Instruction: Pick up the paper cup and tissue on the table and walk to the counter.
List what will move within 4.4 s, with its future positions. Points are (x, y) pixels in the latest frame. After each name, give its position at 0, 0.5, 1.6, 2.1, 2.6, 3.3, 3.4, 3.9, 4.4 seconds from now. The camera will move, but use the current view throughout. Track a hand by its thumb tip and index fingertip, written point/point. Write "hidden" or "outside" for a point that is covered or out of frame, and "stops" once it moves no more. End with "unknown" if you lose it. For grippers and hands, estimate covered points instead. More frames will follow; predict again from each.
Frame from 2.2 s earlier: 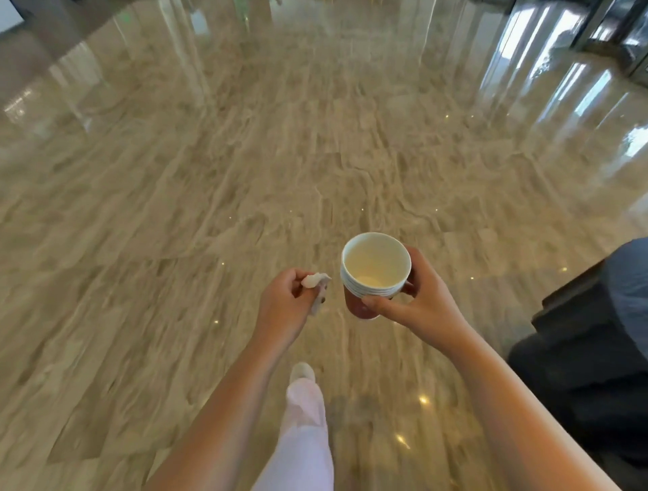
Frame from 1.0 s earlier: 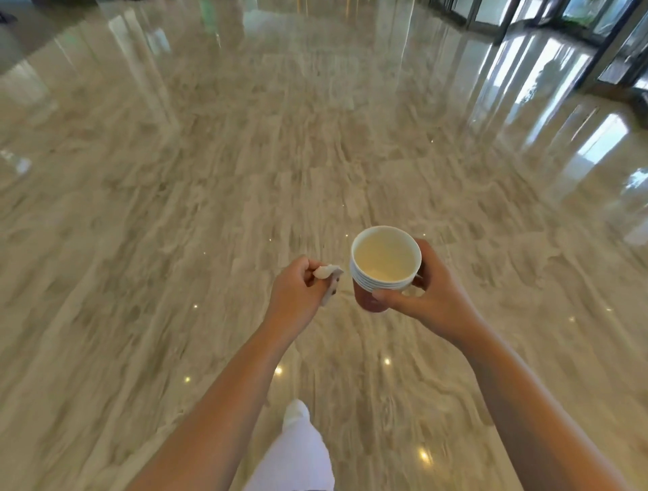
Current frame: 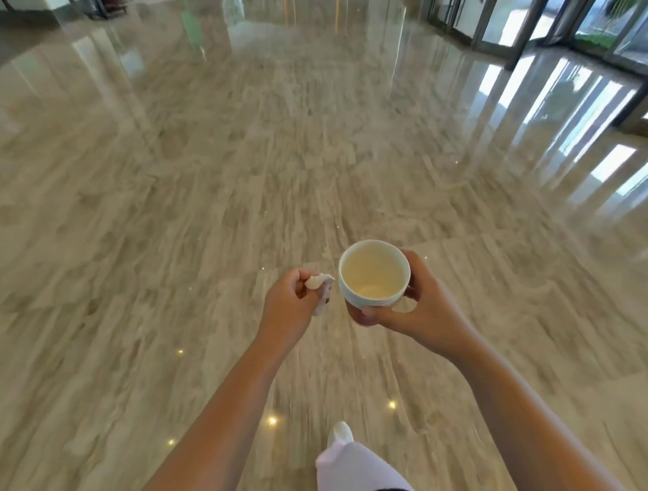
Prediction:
stack of red paper cups: (372, 280) (343, 117) (343, 11) outside outside outside outside outside outside
crumpled white tissue: (321, 286) (319, 137) (328, 24) (322, 6) outside outside outside outside outside
left hand: (328, 277)/(324, 278) (322, 133)/(321, 133) (330, 22)/(327, 21) (322, 5)/(321, 4) outside outside outside outside outside
right hand: (360, 310)/(377, 253) (335, 130)/(346, 105) (339, 16)/(345, 8) (332, 4)/outside outside outside outside outside outside

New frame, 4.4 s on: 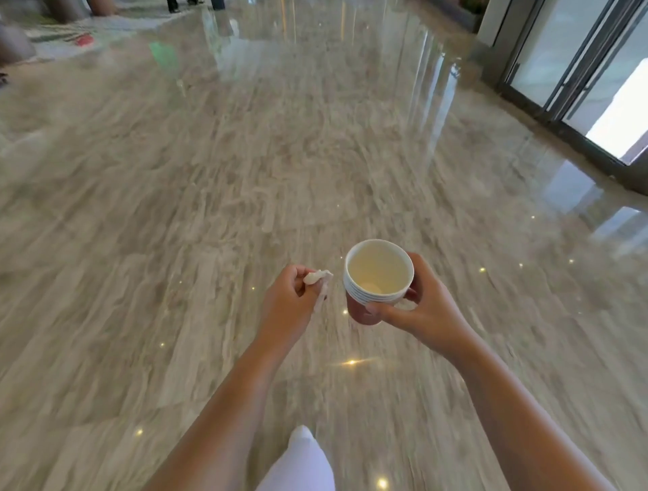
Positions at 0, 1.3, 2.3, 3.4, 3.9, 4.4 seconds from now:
stack of red paper cups: (376, 279) (399, 32) outside outside outside outside
crumpled white tissue: (319, 281) (378, 46) (384, 9) outside outside outside
left hand: (326, 273)/(320, 276) (377, 45)/(378, 44) (385, 9)/(385, 8) outside outside outside
right hand: (363, 308)/(382, 259) (393, 38)/(402, 27) (394, 2)/outside outside outside outside

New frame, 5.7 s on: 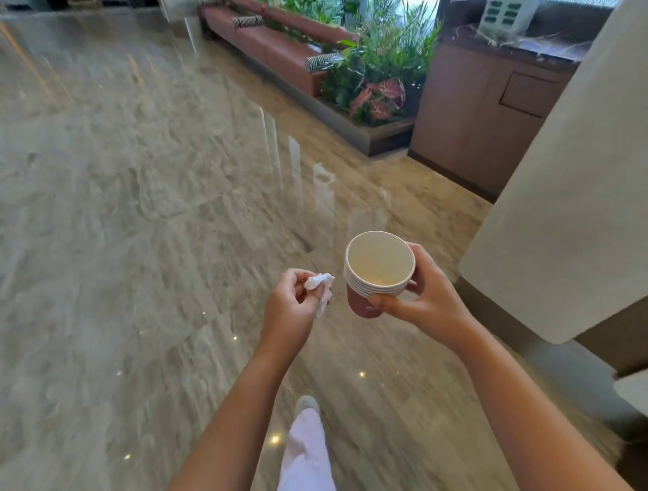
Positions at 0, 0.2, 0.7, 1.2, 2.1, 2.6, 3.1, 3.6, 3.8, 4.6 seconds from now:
stack of red paper cups: (377, 272) (368, 192) (405, 126) (448, 87) (475, 50) (505, 33) (529, 26) (547, 23) (553, 23) (561, 30)
crumpled white tissue: (321, 286) (324, 197) (375, 109) (423, 62) (454, 36) (488, 20) (516, 12) (534, 11) (541, 8) (550, 17)
left hand: (323, 279)/(320, 281) (327, 194)/(324, 195) (380, 113)/(376, 116) (426, 67)/(422, 71) (456, 43)/(455, 44) (489, 28)/(488, 27) (518, 20)/(517, 20) (535, 20)/(535, 17) (543, 17)/(542, 15) (550, 25)/(549, 23)
right hand: (365, 302)/(381, 246) (354, 197)/(368, 162) (393, 120)/(409, 98) (438, 80)/(453, 61) (466, 39)/(480, 32) (497, 23)/(511, 17) (521, 16)/(535, 11) (539, 15)/(552, 8) (546, 15)/(559, 8) (556, 20)/(568, 17)

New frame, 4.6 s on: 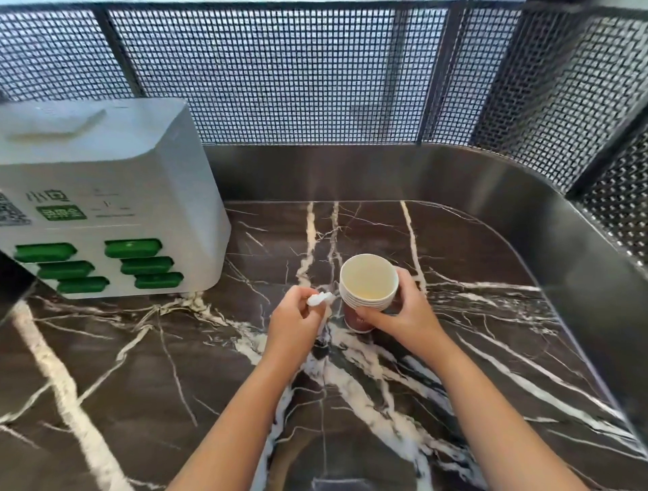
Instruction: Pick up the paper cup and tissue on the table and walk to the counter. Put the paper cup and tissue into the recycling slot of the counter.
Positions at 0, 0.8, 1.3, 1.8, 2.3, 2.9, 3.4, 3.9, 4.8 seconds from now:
crumpled white tissue: (321, 301) (326, 310) (338, 430) outside outside outside outside outside outside
brown wooden bin flap: outside outside outside outside outside outside outside outside (423, 461)
left hand: (327, 295)/(323, 297) (336, 302)/(331, 303) (349, 389)/(358, 388) outside outside outside outside outside outside
right hand: (353, 311)/(372, 268) (369, 323)/(400, 261) (358, 409)/(398, 347) outside outside outside outside outside outside

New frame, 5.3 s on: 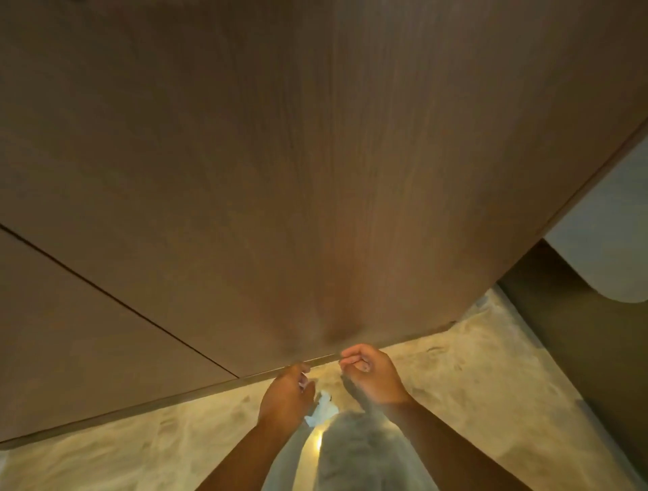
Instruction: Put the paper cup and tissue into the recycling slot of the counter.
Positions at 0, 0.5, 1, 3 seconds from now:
crumpled white tissue: (322, 409) (330, 405) (336, 348) hidden
left hand: (311, 381)/(309, 371) (336, 402)/(324, 391) (330, 351)/(344, 336) unknown
right hand: (342, 367)/(340, 357) (335, 377)/(331, 370) (338, 346)/(335, 324) outside

